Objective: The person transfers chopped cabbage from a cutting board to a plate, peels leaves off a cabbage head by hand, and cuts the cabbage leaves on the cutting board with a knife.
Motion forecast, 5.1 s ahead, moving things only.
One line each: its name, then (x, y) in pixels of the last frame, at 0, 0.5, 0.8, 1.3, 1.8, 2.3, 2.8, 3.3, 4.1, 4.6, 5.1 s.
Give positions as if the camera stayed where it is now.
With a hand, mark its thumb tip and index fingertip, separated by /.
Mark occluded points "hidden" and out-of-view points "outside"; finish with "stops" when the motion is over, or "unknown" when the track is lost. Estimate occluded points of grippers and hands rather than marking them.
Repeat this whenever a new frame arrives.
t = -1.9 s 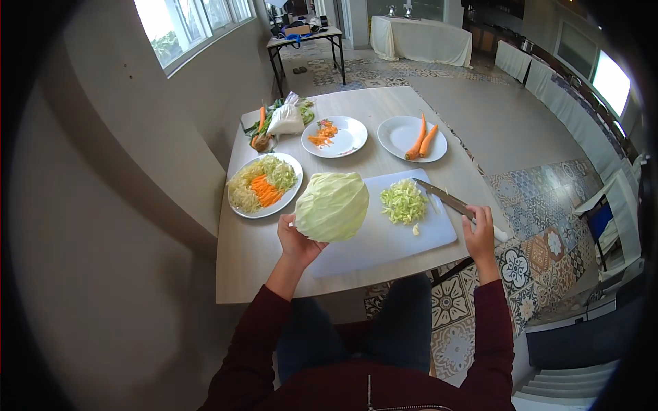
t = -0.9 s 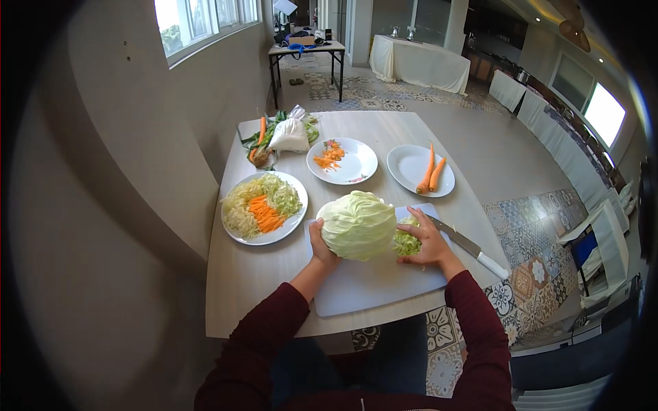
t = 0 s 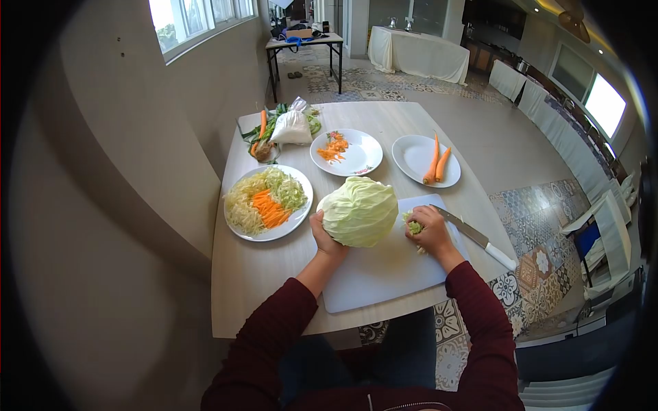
pile of chopped cabbage: (414, 225) (416, 229) (421, 218) (420, 224) (436, 177) (411, 161) stops
right hand: (409, 229)/(411, 221) (410, 233)/(413, 224) (414, 221)/(418, 213) (413, 225)/(417, 218) (425, 173)/(426, 173) (400, 158)/(404, 152) (405, 161)/(407, 151) (416, 155)/(414, 147) (406, 141)/(407, 139) (402, 147)/(405, 146) (359, 134)/(361, 135)

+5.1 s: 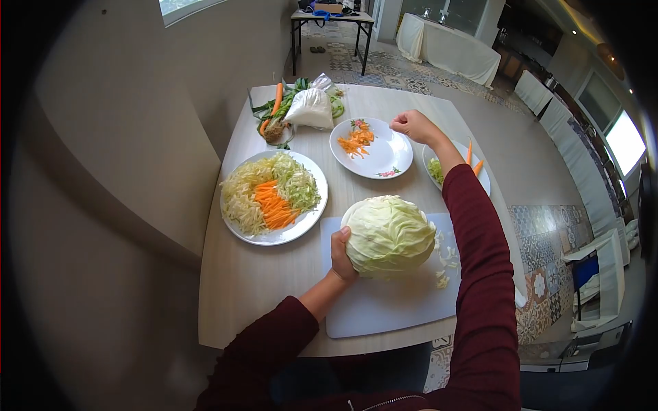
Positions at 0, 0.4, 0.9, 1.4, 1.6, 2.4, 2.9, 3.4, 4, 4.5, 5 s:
small bunch of cabbage scraps: (445, 262) (445, 262) (445, 262) (445, 262) (442, 278) (444, 282) (453, 266) (459, 251) (444, 158) hidden hidden
right hand: (390, 129)/(392, 131) (408, 143)/(396, 133) (466, 241)/(461, 231) (437, 245)/(436, 234) (434, 244)/(433, 234) (436, 289)/(439, 270) (454, 283)/(448, 277) (455, 254)/(453, 247) (446, 154)/(440, 150) (445, 151)/(445, 144) (459, 155)/(458, 149)

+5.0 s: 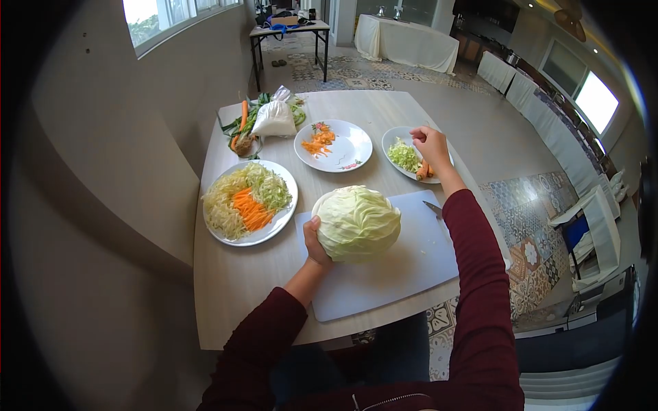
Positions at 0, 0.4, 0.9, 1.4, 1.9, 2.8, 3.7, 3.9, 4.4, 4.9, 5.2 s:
right hand: (414, 138)/(412, 132) (435, 228)/(433, 221) (432, 248)/(429, 242) (434, 191)/(437, 183) (419, 152)/(419, 144) (429, 240)/(430, 232) (449, 169)/(447, 158) (460, 202)/(461, 198) (446, 213)/(448, 211) (441, 206)/(444, 206) (443, 209)/(445, 208)

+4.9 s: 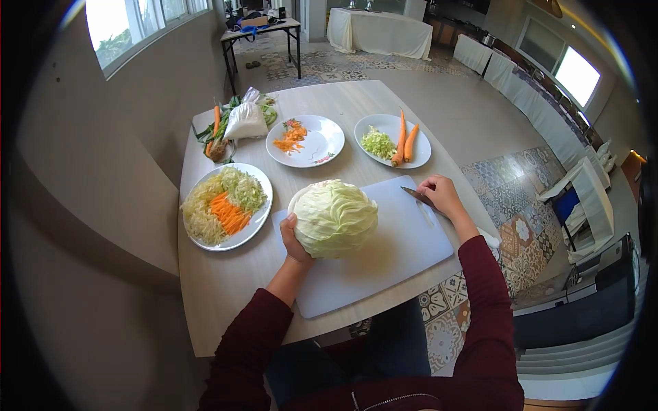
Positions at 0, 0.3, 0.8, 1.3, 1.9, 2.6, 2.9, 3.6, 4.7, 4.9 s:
pale green cabbage head: (333, 219) (334, 219) (334, 219) (334, 218) (335, 218) (337, 218) (337, 219) (280, 203) (291, 210) (293, 214)
large cabbage leaf: hidden hidden hidden hidden hidden hidden hidden hidden (337, 206) (350, 195)
left hand: (289, 212)/(316, 191) (290, 213)/(316, 191) (291, 212)/(317, 192) (292, 214)/(317, 194) (294, 214)/(319, 196) (295, 213)/(318, 197) (295, 213)/(319, 196) (243, 212)/(259, 194) (283, 219)/(269, 189) (274, 219)/(273, 191)
right hand: (420, 190)/(423, 190) (422, 193)/(425, 192) (409, 190)/(412, 189) (405, 167)/(406, 167) (386, 132)/(388, 131) (389, 130)/(391, 129) (387, 135)/(389, 132) (323, 216)/(321, 173) (336, 208)/(335, 169) (379, 182)/(357, 149)

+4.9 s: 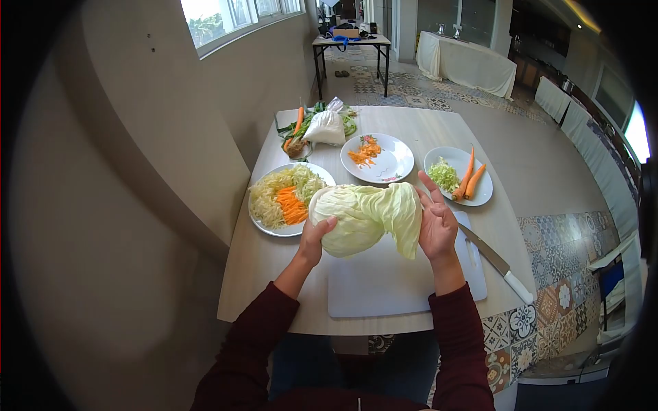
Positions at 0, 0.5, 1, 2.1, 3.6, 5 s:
pale green cabbage head: (349, 220) (347, 229) (353, 238) (365, 253) (347, 220) (365, 210)
large cabbage leaf: (401, 214) (386, 208) (420, 191) (401, 206) (382, 271) (382, 271)
left hand: (330, 219)/(337, 196) (318, 205)/(345, 202) (324, 231)/(347, 216) (338, 221)/(369, 226) (314, 208)/(337, 197) (374, 253)/(329, 193)
right hand: (430, 209)/(418, 175) (397, 215)/(406, 181) (422, 194)/(407, 190) (398, 209)/(395, 199) (391, 246)/(405, 209) (396, 219)/(370, 208)

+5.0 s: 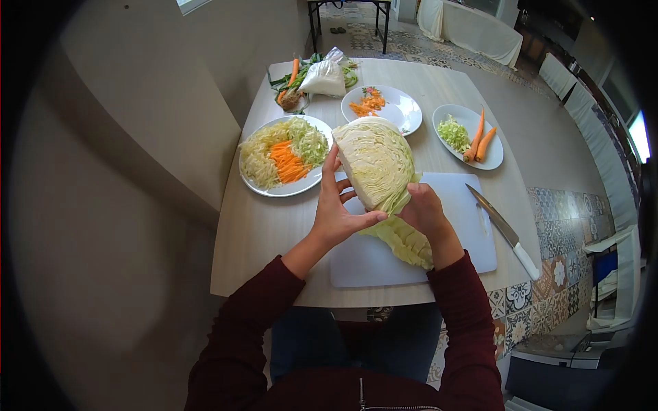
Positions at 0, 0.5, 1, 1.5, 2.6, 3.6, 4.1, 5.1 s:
pale green cabbage head: (375, 166) (377, 166) (373, 166) (351, 180) (351, 169) (339, 165) (347, 168) (358, 171)
left hand: (386, 217)/(332, 147) (380, 210)/(335, 145) (366, 191)/(333, 144) (350, 189)/(319, 148) (326, 170)/(352, 156) (336, 171)/(323, 153) (351, 183)/(326, 156) (331, 178)/(349, 156)
right hand: (412, 178)/(379, 165) (391, 190)/(385, 160) (386, 195)/(386, 160) (364, 230)/(383, 154) (361, 215)/(374, 162) (370, 204)/(377, 198) (366, 209)/(374, 202) (385, 203)/(373, 198)

